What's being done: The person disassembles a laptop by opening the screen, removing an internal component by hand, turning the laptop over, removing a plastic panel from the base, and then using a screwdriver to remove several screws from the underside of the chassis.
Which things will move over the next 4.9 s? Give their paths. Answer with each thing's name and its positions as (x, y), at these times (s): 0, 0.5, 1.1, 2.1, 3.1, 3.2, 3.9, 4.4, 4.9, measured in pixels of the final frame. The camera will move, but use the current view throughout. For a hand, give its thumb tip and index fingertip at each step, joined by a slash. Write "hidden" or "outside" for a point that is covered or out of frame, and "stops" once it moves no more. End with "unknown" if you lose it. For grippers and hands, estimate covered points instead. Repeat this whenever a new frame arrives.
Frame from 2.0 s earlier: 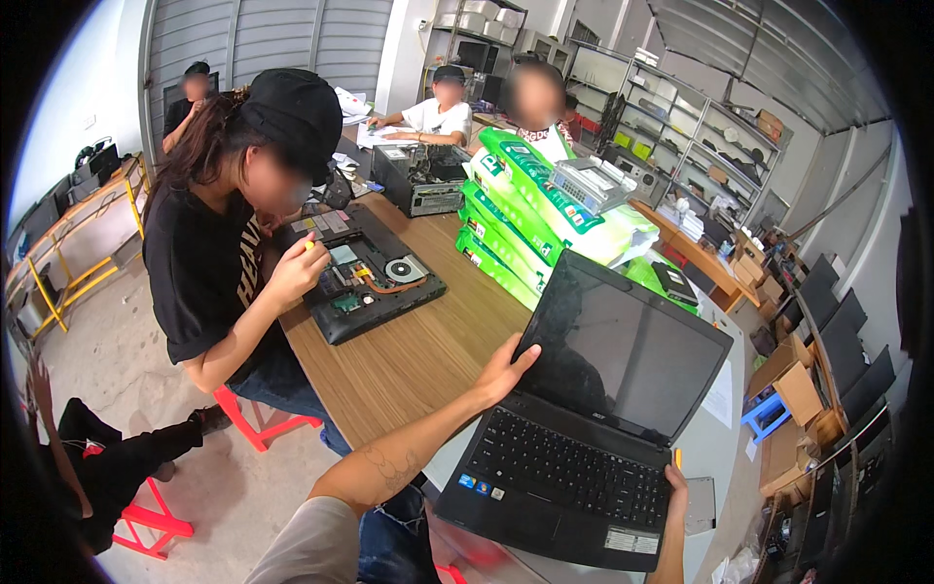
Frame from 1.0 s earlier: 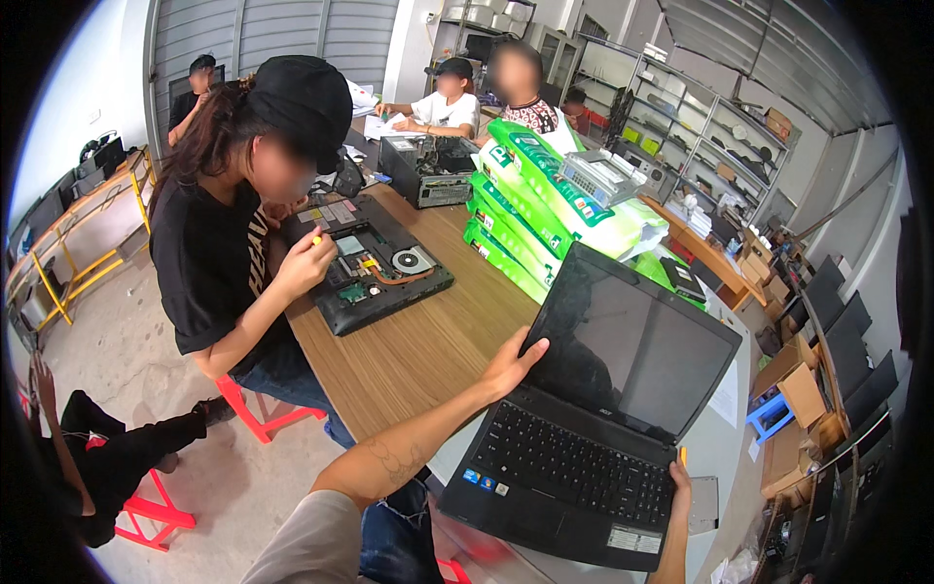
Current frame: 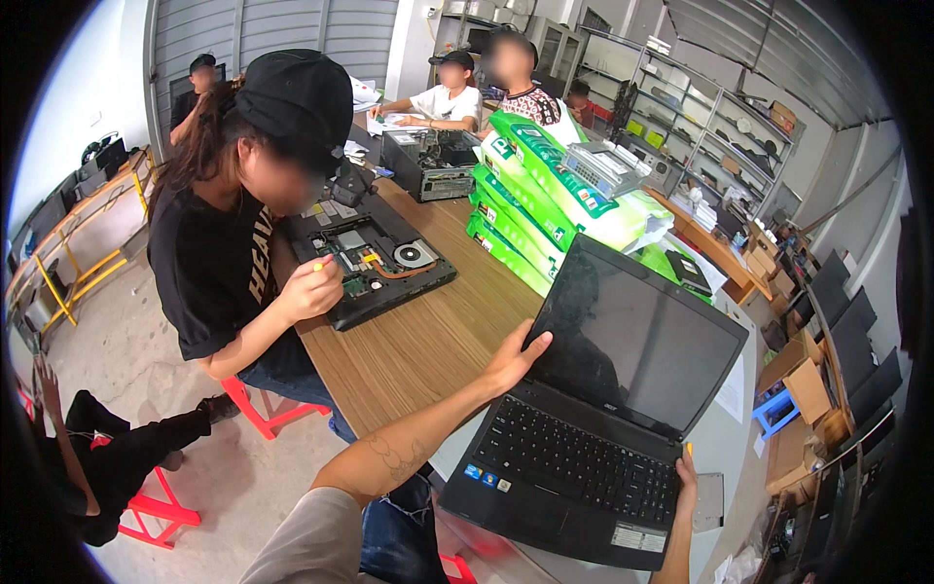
black Acer laptop: (603, 407) (597, 408) (596, 410) (597, 412) (581, 416) (588, 420) stops
left hand: (549, 332)/(530, 321) (546, 331)/(531, 320) (544, 332)/(536, 323) (550, 331)/(532, 320) (518, 322)/(508, 307) (518, 322)/(505, 307) (512, 313)/(511, 310) (517, 311)/(518, 314) (517, 312)/(520, 313)

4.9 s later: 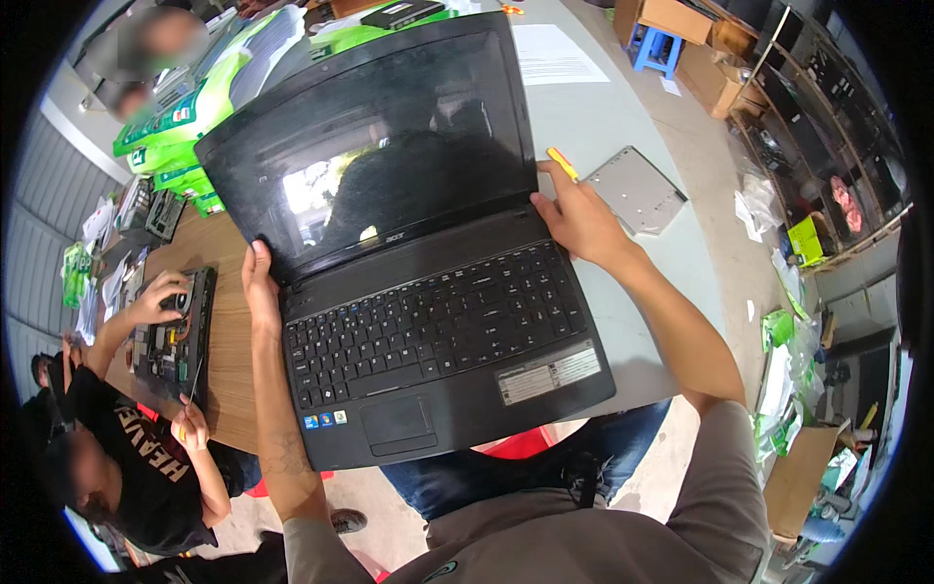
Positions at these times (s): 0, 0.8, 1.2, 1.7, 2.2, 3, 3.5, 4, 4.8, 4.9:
black Acer laptop: (404, 248) (396, 250) (393, 247) (379, 249) (375, 251) (393, 249) stops
silver optical drive: (636, 191) (623, 200) (636, 196) (608, 228) (616, 251) (610, 267) (604, 257) (655, 272) (607, 253) (608, 254)
left hand: (255, 239)/(271, 228) (249, 243)/(258, 233) (245, 243)/(254, 232) (241, 242)/(246, 232) (240, 245)/(255, 233) (247, 246)/(260, 234) (246, 244)/(265, 230) (250, 242)/(262, 232) stops
right hand: (546, 196)/(546, 178) (636, 202)/(660, 168) (658, 181)/(662, 159) (625, 199)/(614, 163) (629, 220)/(606, 171) (634, 252)/(614, 204) (627, 228)/(620, 199) (695, 277)/(675, 224) (630, 229)/(627, 202) (629, 227)/(625, 203)

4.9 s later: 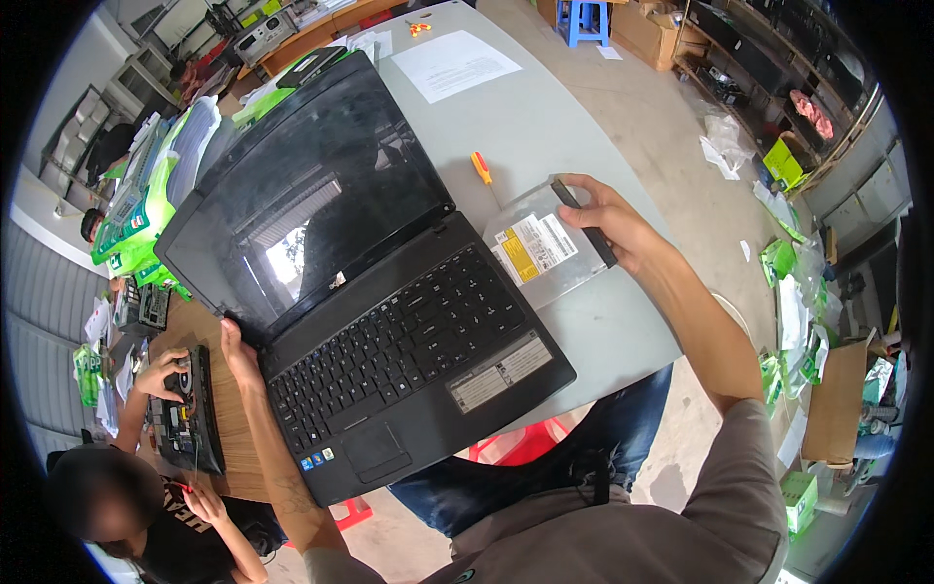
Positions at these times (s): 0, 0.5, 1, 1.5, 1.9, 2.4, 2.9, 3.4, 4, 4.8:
black Acer laptop: (358, 288) (342, 275) (345, 289) (350, 289) (361, 286) (360, 277) (359, 279) (366, 287) (379, 300) (357, 392)
silver optical drive: (547, 244) (557, 242) (553, 258) (528, 272) (538, 267) (529, 273) hidden hidden hidden hidden
left hand: (225, 318)/(233, 305) (215, 331)/(222, 306) (210, 330)/(216, 307) (217, 323)/(225, 301) (221, 320)/(232, 300) (218, 326)/(227, 303) (222, 316)/(234, 294) (227, 311)/(242, 295) (184, 295)/(191, 273) (281, 482)/(286, 474)
right hand: (560, 211)/(556, 187) (579, 208)/(557, 174) (560, 225)/(538, 186) (509, 235)/(509, 211) (515, 255)/(505, 216) (488, 255)/(477, 233) (484, 266)/(476, 234) (525, 240)/(511, 208) (490, 461)/(440, 450) (585, 479)/(607, 473)

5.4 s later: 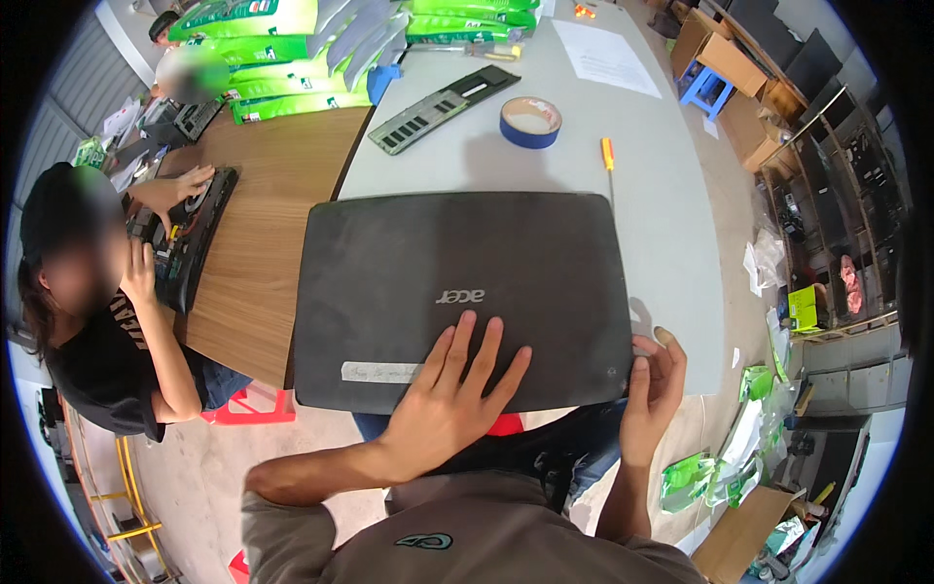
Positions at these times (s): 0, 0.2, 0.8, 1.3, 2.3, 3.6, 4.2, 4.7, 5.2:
black Acer laptop: (463, 296) (471, 293) (428, 142) (401, 309) (502, 334) (513, 306) stops
long black plastic base panel: (442, 109) (442, 109) (442, 109) (442, 109) (442, 109) (442, 109) (442, 109) (440, 105) (387, 116)
left hand: (482, 393)/(516, 353) (468, 397)/(514, 352) (331, 104)/(310, 9) (249, 324)/(248, 298) (481, 459)/(478, 427) (516, 432)/(520, 409) (513, 470)/(525, 454) (414, 145)/(396, 113) (363, 177)/(349, 156)
right hand: (648, 360)/(656, 334) (662, 362)/(663, 333) (525, 365)/(524, 314) (538, 349)/(537, 295) (569, 229)/(556, 203) (682, 293)/(687, 251) (614, 204)/(616, 165) (630, 178)/(627, 152) (634, 170)/(634, 148)

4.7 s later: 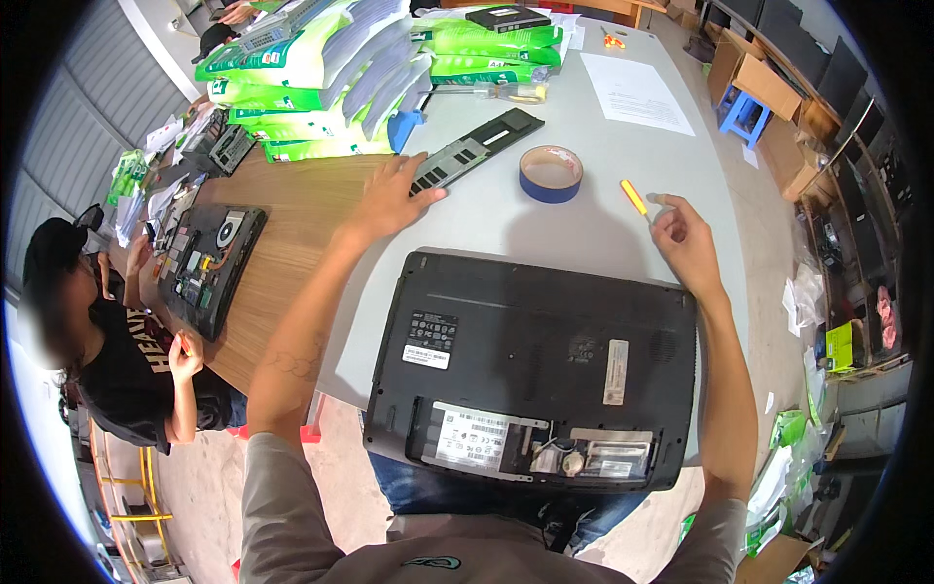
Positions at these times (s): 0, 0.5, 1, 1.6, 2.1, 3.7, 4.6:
long black plastic base panel: (471, 152) (415, 164) (540, 452) (514, 468) (523, 452) (527, 468) (570, 524)
left hand: (440, 196)/(424, 162) (386, 230)/(376, 206) (397, 432)/(436, 452) (420, 435)/(444, 427) (466, 485)/(455, 408) (460, 491)/(452, 427) (468, 535)/(490, 498)
right hand: (660, 231)/(658, 203) (666, 221)/(666, 197) (748, 234)/(725, 208) (578, 515)/(596, 472) (590, 493)/(602, 450) (586, 525)/(608, 499) (644, 513)/(672, 504)

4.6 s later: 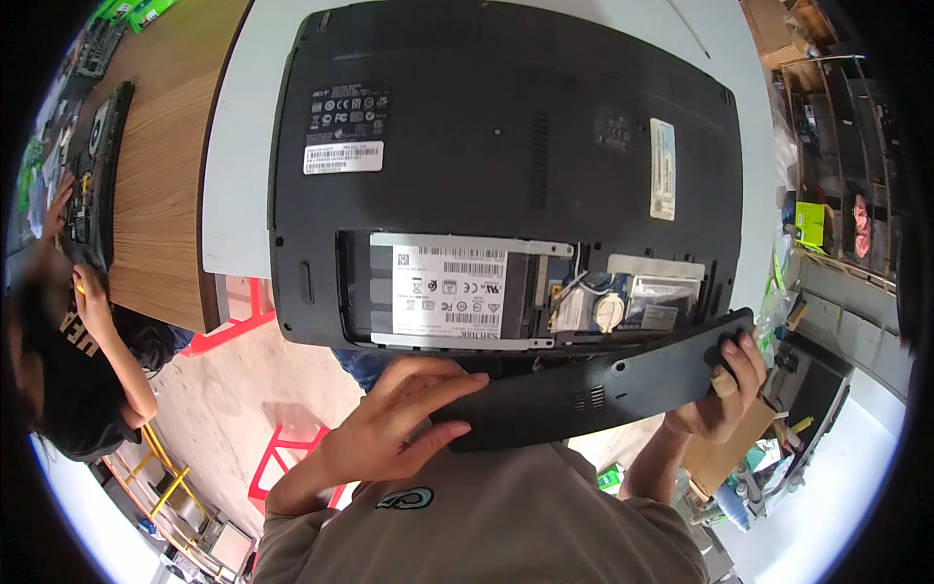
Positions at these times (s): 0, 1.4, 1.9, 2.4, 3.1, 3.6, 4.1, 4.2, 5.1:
black Acer laptop: (508, 178) (508, 178) (508, 178) (508, 178) (508, 178) (504, 197) (529, 193) (526, 193) (517, 203)
long black plastic base panel: (591, 394) (647, 386) (482, 298) (503, 299) (515, 284) (509, 285) (531, 293) (533, 292) (523, 285)
left hand: (463, 433)/(483, 379) (553, 443)/(570, 415) (433, 359)/(407, 281) (427, 358)/(396, 276) (432, 346)/(398, 255) (440, 335)/(395, 241) (432, 355)/(409, 237) (431, 366)/(412, 242) (424, 351)/(424, 219)
right hand: (684, 380)/(713, 369) (714, 394)/(740, 333) (571, 367)/(580, 284) (603, 361)/(632, 303) (613, 345)/(634, 298) (625, 334)/(693, 256) (642, 343)/(686, 261) (649, 351)/(687, 270) (634, 352)/(664, 250)

